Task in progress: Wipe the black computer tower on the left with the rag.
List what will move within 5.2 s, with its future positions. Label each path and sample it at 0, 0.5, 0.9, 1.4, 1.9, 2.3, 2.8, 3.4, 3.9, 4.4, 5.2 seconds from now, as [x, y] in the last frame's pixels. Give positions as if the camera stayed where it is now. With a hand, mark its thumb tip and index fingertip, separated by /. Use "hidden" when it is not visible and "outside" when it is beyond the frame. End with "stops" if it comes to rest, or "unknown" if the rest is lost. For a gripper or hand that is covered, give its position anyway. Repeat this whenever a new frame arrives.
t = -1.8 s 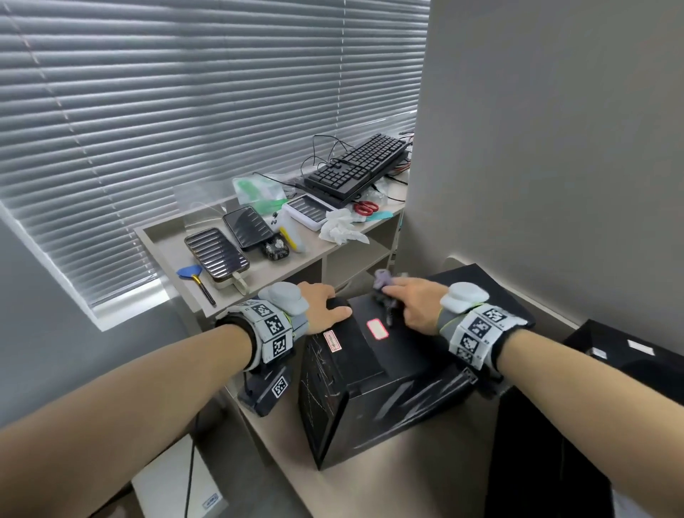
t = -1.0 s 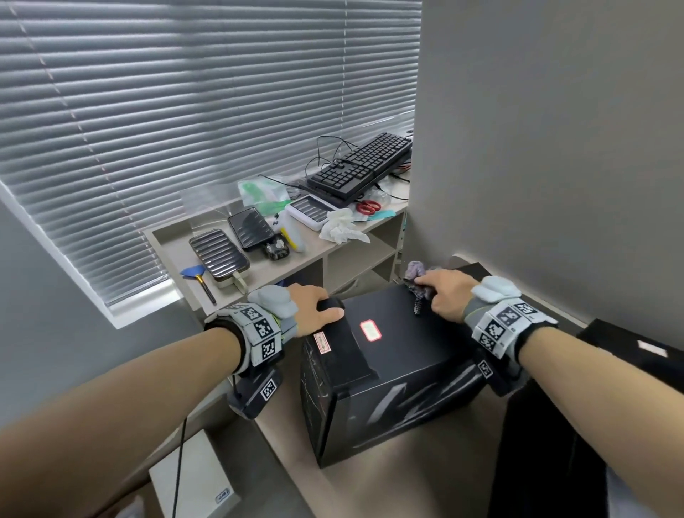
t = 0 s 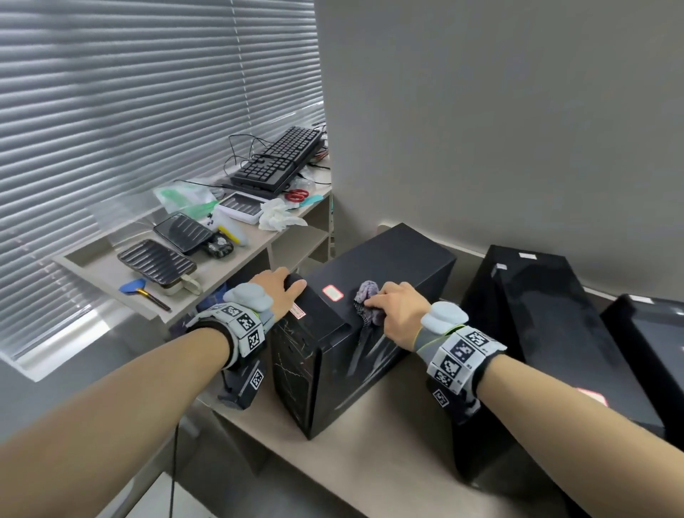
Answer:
purple-grey patterned rag: [368, 300] [391, 350] [385, 333] [369, 320] [360, 339] [344, 351] [340, 377] [358, 353] [356, 341] [368, 323] [362, 333]
black computer tower with red-edged stickers: [358, 320] [358, 320] [358, 320] [358, 320] [358, 320] [358, 320] [358, 320] [365, 318] [364, 314] [355, 306] [357, 302]
left hand: [302, 281]/[285, 279] [331, 315]/[324, 293] [332, 318]/[324, 299] [325, 321]/[322, 304] [326, 319]/[321, 302] [326, 319]/[322, 303] [324, 318]/[321, 303] [347, 328]/[321, 303] [333, 320]/[324, 284] [315, 301]/[313, 285] [318, 298]/[310, 293]
right hand: [383, 316]/[363, 298] [395, 350]/[402, 338] [386, 338]/[400, 336] [368, 325]/[370, 320] [359, 346]/[358, 338] [341, 353]/[349, 344] [345, 375]/[347, 366] [360, 353]/[369, 344] [362, 339]/[371, 333] [374, 325]/[381, 323] [362, 331]/[366, 331]

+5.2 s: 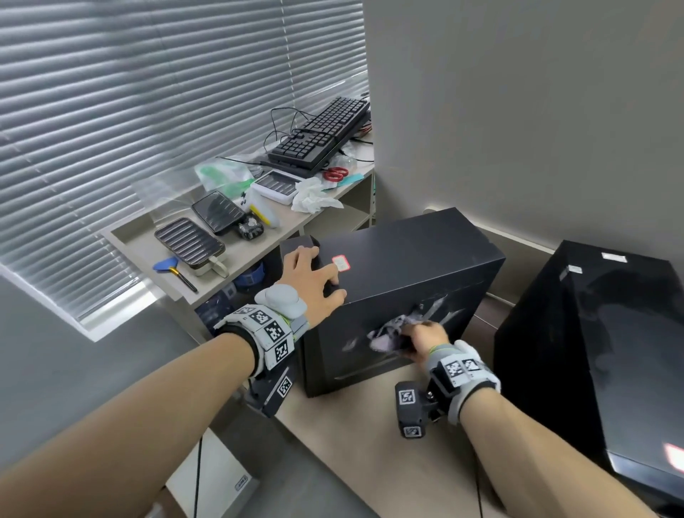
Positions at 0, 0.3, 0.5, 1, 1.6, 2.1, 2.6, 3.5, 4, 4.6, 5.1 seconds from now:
purple-grey patterned rag: [393, 331] [388, 322] [381, 337] [343, 346] [336, 346] [312, 344] [310, 353] [340, 370] [329, 384] [339, 380] [326, 340]
left hand: [343, 292]/[335, 285] [343, 290]/[334, 284] [343, 291]/[334, 284] [337, 294]/[337, 276] [312, 277]/[322, 257] stops
right hand: [393, 329]/[398, 329] [391, 320]/[396, 322] [386, 335]/[390, 335] [350, 343]/[356, 341] [328, 346]/[342, 341] [302, 347]/[312, 347] [311, 351]/[315, 353] [344, 369]/[347, 368] [338, 380]/[334, 375] [349, 380]/[347, 371] [332, 342]/[327, 346]

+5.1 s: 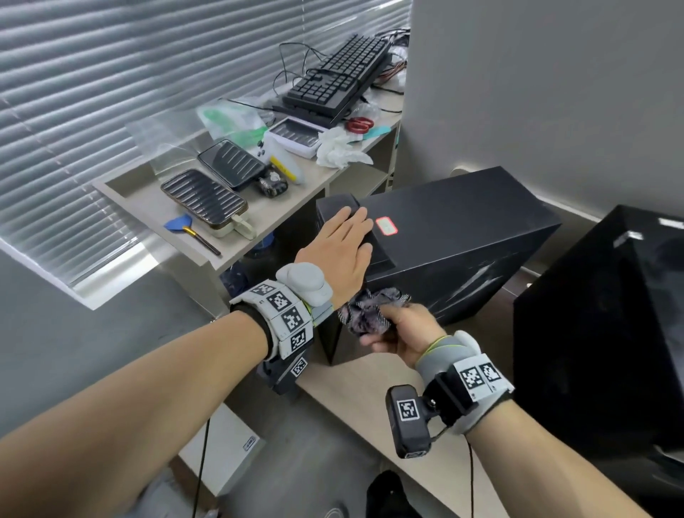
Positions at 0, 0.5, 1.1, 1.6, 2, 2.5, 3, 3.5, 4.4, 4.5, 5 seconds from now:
purple-grey patterned rag: [370, 310] [362, 318] [372, 351] [381, 351] [385, 347] [355, 341] [418, 279] [436, 291] [420, 267] [445, 258] [423, 268]
black computer tower with red-edged stickers: [433, 262] [433, 262] [433, 262] [433, 262] [433, 262] [433, 262] [433, 262] [433, 262] [450, 264] [449, 264] [437, 269]
left hand: [367, 241]/[368, 219] [365, 244]/[366, 219] [365, 242]/[367, 219] [364, 241]/[368, 219] [363, 242]/[367, 218] [363, 241]/[369, 217] [366, 241]/[372, 215] [369, 239]/[373, 218] [389, 245]/[368, 211] [394, 247]/[369, 213] [382, 251]/[374, 237]
right hand: [377, 311]/[370, 315] [369, 320]/[369, 327] [382, 353]/[379, 345] [379, 354]/[379, 346] [383, 349]/[383, 344] [354, 340]/[354, 342] [413, 274]/[414, 274] [422, 283]/[435, 285] [423, 251]/[422, 272] [452, 240]/[449, 260] [423, 252]/[425, 276]

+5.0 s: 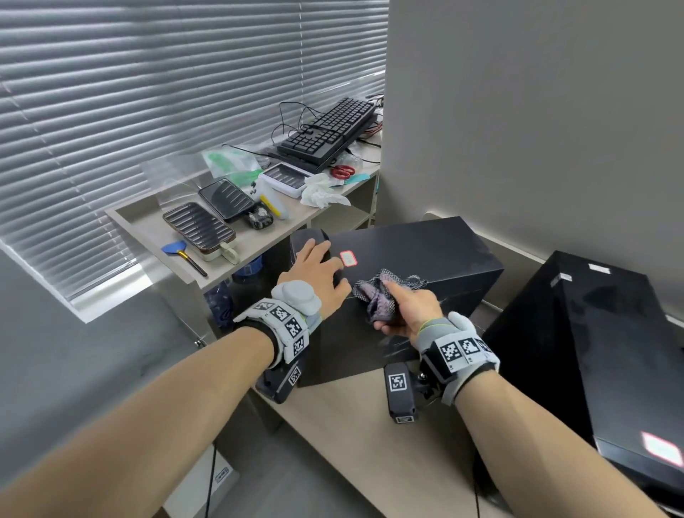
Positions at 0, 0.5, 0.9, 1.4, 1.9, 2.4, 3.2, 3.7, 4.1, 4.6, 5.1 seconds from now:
purple-grey patterned rag: [381, 296] [408, 326] [367, 330] [391, 348] [407, 358] [357, 365] [354, 357] [358, 336] [321, 358] [384, 347] [415, 328]
black computer tower with red-edged stickers: [391, 297] [372, 307] [371, 306] [374, 301] stops
left hand: [344, 278]/[339, 267] [315, 275]/[322, 268] [314, 281]/[329, 263] [315, 280]/[328, 263] [313, 282]/[323, 271] [313, 282]/[322, 272] [312, 280]/[324, 274] [312, 281]/[322, 277] [313, 280]/[324, 277] [311, 282]/[321, 277] [348, 284]/[362, 279]
right hand: [380, 281]/[384, 303] [406, 324]/[407, 325] [357, 337]/[359, 329] [386, 352]/[386, 346] [402, 357]/[398, 348] [355, 367]/[352, 362] [351, 358]/[346, 352] [362, 335]/[353, 332] [316, 358]/[315, 354] [384, 347]/[382, 341] [412, 325]/[412, 320]

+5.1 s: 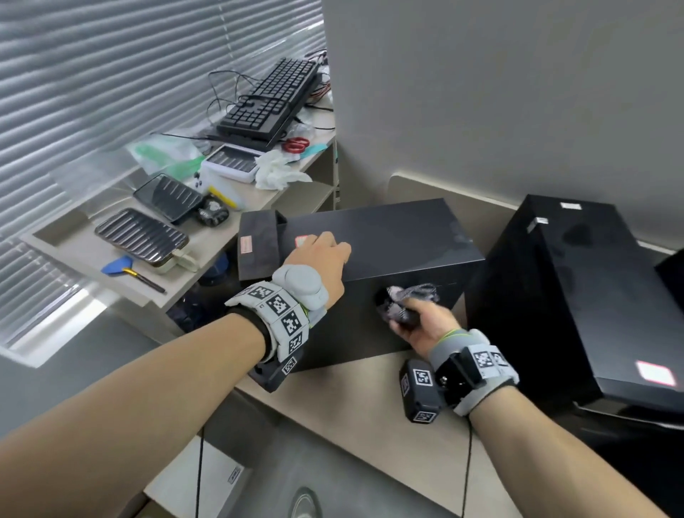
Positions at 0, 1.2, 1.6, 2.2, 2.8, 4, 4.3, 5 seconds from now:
purple-grey patterned rag: [403, 302] [478, 285] [481, 242] [432, 262] [429, 326] [426, 334] [421, 311] [454, 271]
left hand: [327, 271]/[340, 263] [359, 263]/[376, 250] [358, 265]/[375, 251] stops
right hand: [400, 299]/[399, 294] [469, 276]/[473, 275] [474, 253]/[481, 257] [458, 283]/[449, 256] [451, 323]/[439, 319] [433, 331]/[435, 325] [429, 306]/[434, 300] [455, 270]/[467, 271]

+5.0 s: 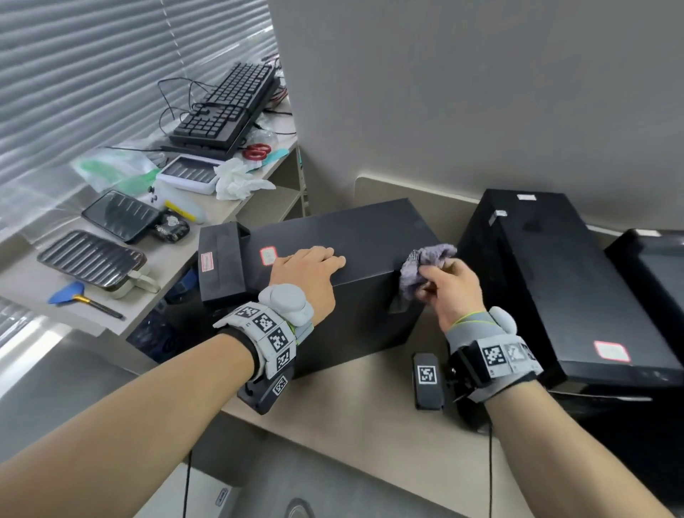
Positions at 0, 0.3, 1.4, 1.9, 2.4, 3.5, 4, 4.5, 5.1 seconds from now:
purple-grey patterned rag: [421, 270] [394, 244] [359, 358] [360, 353] [361, 348] [451, 252] [392, 248] [372, 277] [422, 234]
black computer tower with red-edged stickers: [322, 286] [322, 286] [322, 286] [322, 286] [322, 286] [335, 304] [331, 310] [318, 311] [331, 303]
left hand: [325, 276]/[343, 254] [324, 281]/[341, 256] [322, 280]/[341, 256] [319, 280]/[340, 259] [321, 278]/[341, 257] [276, 305]/[263, 318] [254, 312]/[248, 304] [258, 304]/[249, 314] [314, 291]/[291, 321]
right hand: [422, 270]/[433, 270] [410, 251]/[402, 245] [373, 348]/[367, 346] unknown

